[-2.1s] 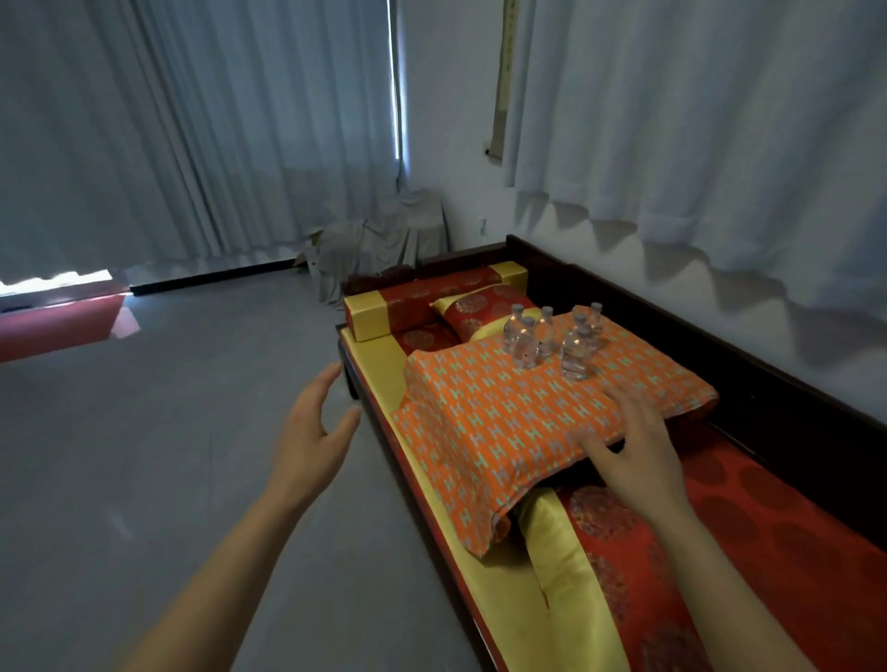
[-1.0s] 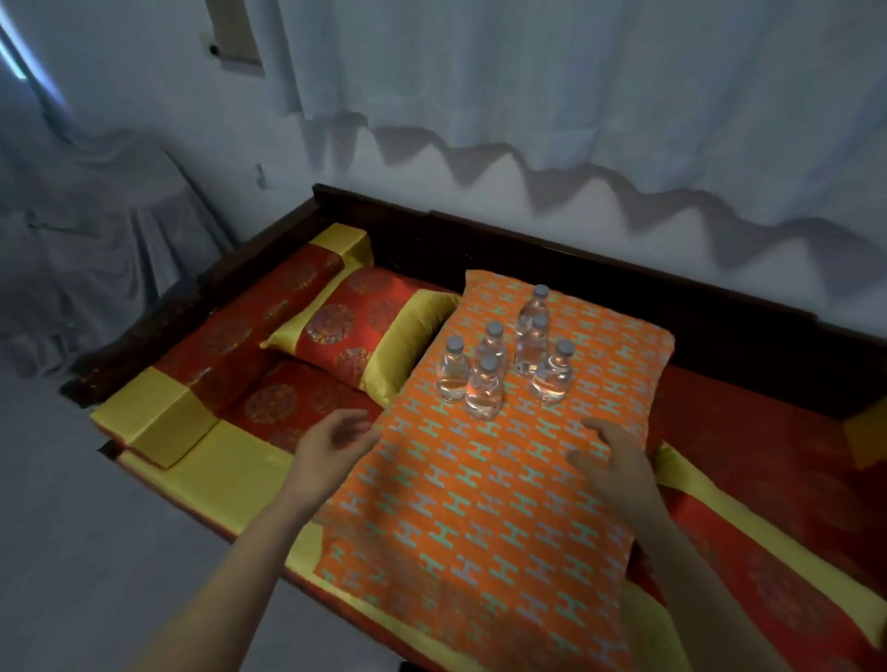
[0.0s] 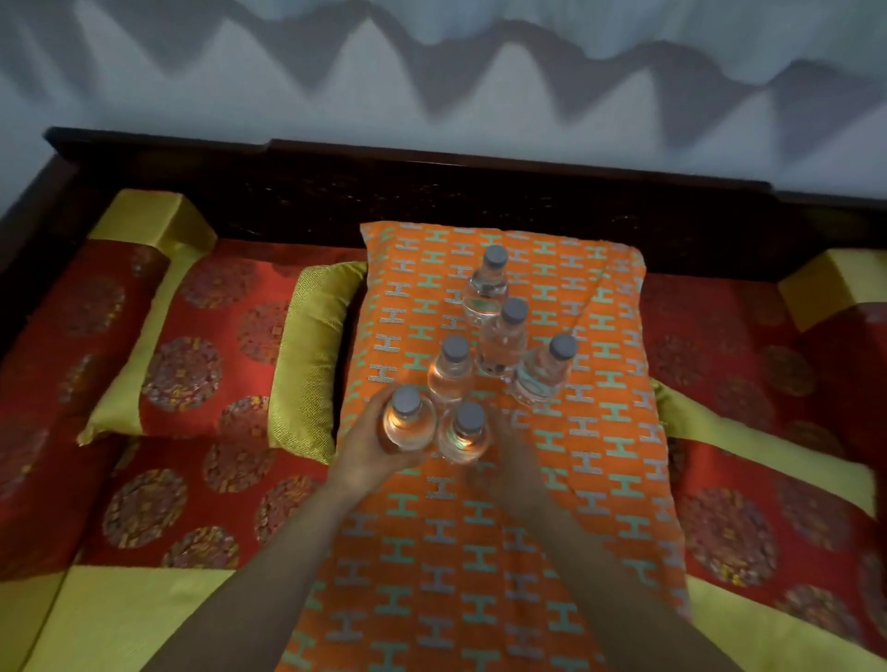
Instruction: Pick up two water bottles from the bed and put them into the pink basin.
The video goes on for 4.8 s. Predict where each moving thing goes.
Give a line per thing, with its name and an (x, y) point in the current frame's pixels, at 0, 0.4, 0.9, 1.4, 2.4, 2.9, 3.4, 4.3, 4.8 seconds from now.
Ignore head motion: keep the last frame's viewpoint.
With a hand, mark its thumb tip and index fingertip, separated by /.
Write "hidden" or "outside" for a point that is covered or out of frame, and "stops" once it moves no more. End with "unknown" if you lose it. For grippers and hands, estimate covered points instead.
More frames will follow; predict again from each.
clear water bottle with grey cap: (409, 418) (377, 424) (397, 422) (657, 503) outside outside outside outside outside
clear water bottle with grey cap: (464, 432) (491, 444) (628, 491) outside hidden hidden hidden outside outside
left hand: (434, 459)/(405, 386) (412, 458)/(375, 404) (427, 479)/(406, 418) (701, 597)/(685, 533) outside outside outside outside outside
right hand: (455, 470)/(471, 401) (466, 470)/(497, 428) (592, 514)/(627, 486) outside unknown

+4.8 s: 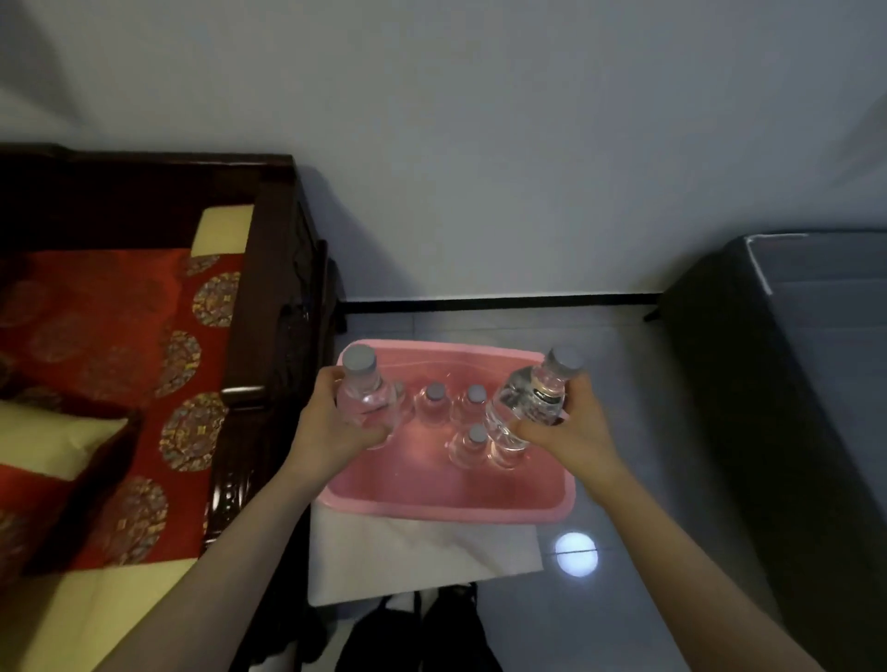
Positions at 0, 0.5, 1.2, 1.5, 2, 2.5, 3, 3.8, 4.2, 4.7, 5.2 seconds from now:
clear water bottle with grey cap: (367, 399) (384, 423) (386, 434) (387, 437) (385, 444) (383, 442) (381, 435) hidden hidden hidden hidden
clear water bottle with grey cap: (528, 399) (441, 428) (423, 437) (422, 438) (420, 442) (419, 440) (419, 434) hidden hidden hidden hidden
left hand: (397, 424)/(358, 375) (407, 445)/(380, 410) (392, 437)/(385, 423) (388, 445)/(384, 423) (392, 457)/(382, 429) (381, 456)/(386, 435) (392, 442)/(387, 416) outside unknown
right hand: (507, 434)/(536, 382) (419, 443)/(444, 413) (421, 456)/(427, 423) (415, 458)/(422, 427) (416, 458)/(423, 425) (419, 445)/(413, 437) (425, 434)/(429, 402) outside/(63, 349) outside unknown

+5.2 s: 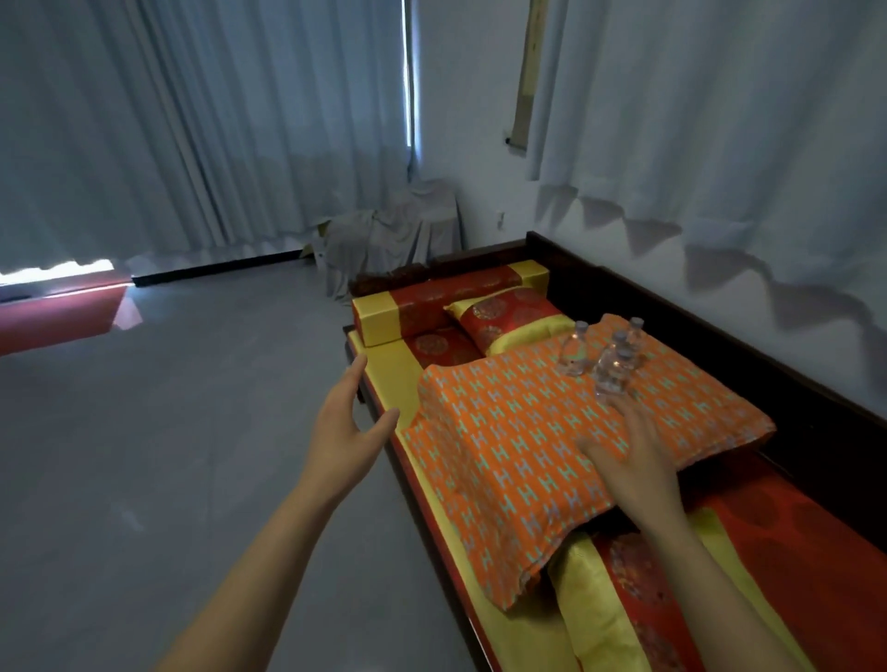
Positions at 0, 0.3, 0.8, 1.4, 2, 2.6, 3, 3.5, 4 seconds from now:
clear water bottle with grey cap: (574, 351) (574, 351) (574, 351) (574, 351) (574, 355) (550, 300) (561, 294) (603, 392) outside
clear water bottle with grey cap: (610, 376) (610, 376) (610, 376) (610, 376) (614, 384) (617, 358) (621, 356) (663, 613) hidden
left hand: (398, 406)/(365, 348) (402, 333)/(383, 293) (468, 310)/(467, 295) (569, 336)/(568, 318) (571, 365)/(582, 345) (551, 301)/(561, 296) (554, 302)/(568, 283) (587, 403)/(616, 386) outside
right hand: (573, 434)/(602, 396) (545, 365)/(576, 340) (574, 379)/(613, 364) (593, 375)/(647, 373) (593, 371)/(620, 364) (588, 337)/(616, 341) (581, 334)/(619, 338) (605, 543)/(668, 586) unknown

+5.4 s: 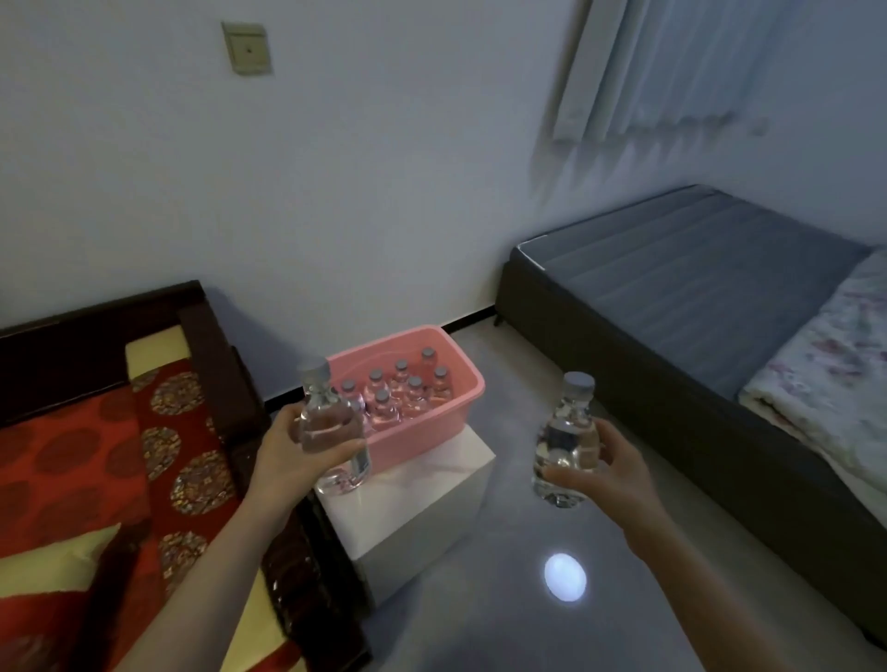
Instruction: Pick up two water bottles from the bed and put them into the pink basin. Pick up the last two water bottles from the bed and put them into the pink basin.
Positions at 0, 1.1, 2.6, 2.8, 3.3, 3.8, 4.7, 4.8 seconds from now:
clear water bottle with grey cap: (333, 432) (374, 367) (411, 409) (415, 411) (407, 405) (415, 400) (416, 381) (416, 381)
clear water bottle with grey cap: (567, 446) (444, 350) (435, 378) (434, 380) (432, 378) (438, 375) stops
left hand: (369, 454)/(327, 416) (398, 382)/(368, 361) (416, 420)/(416, 404) (419, 422)/(420, 404) (413, 414)/(413, 401) (419, 411)/(423, 400) (371, 338)/(360, 336) (345, 316)/(335, 307)
right hand: (543, 476)/(566, 424) (444, 377)/(446, 360) (448, 387)/(442, 389) (447, 389)/(444, 393) (444, 396)/(431, 390) (448, 390)/(441, 392) (448, 319)/(443, 313) (428, 295)/(424, 291)

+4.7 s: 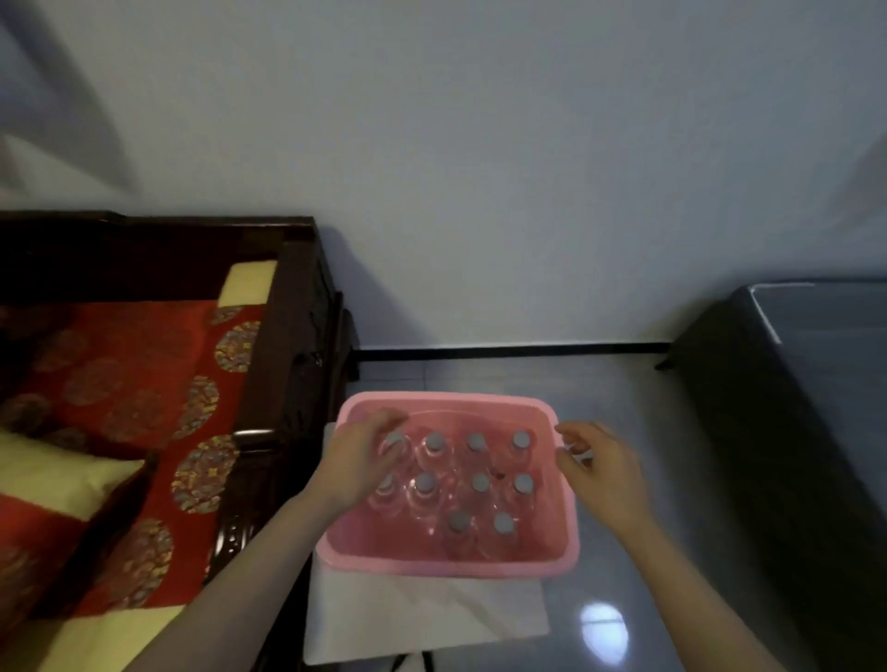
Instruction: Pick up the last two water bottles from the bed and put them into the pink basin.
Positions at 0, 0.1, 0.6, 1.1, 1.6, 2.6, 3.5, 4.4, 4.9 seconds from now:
left hand: (410, 445)/(407, 419) (376, 407)/(373, 377) unknown
right hand: (558, 455)/(556, 436) (536, 417)/(537, 397) outside unknown

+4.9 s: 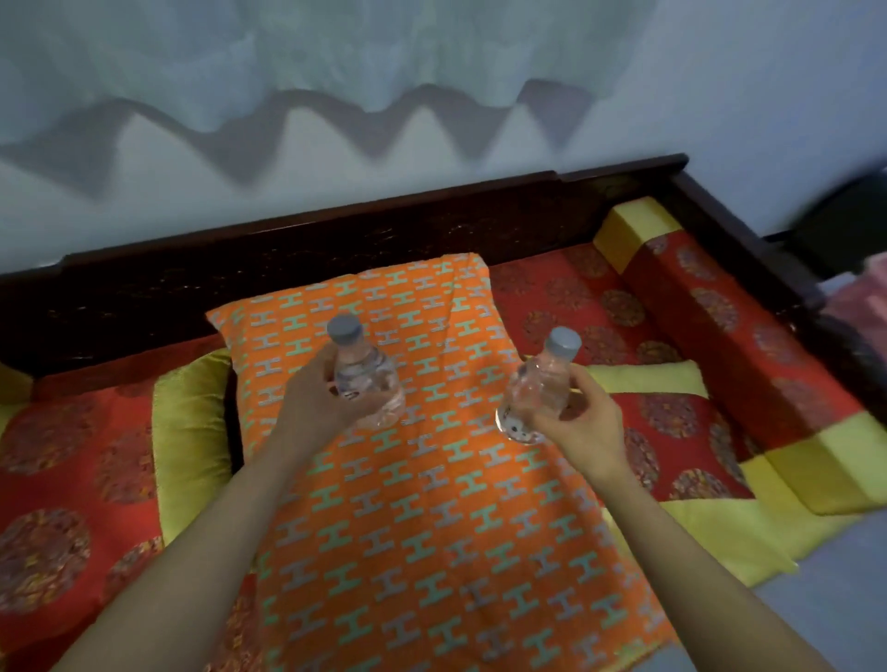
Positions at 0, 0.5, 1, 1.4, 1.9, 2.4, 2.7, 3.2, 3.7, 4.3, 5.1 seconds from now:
clear water bottle with grey cap: (366, 376) (625, 400) outside outside outside outside outside outside outside outside outside
clear water bottle with grey cap: (536, 389) outside outside outside outside outside outside outside outside outside outside
left hand: (389, 393)/(363, 347) (676, 451)/(653, 380) outside outside outside outside outside outside outside outside outside
right hand: (519, 414)/(538, 375) (881, 511)/outside outside outside outside outside outside outside outside outside outside

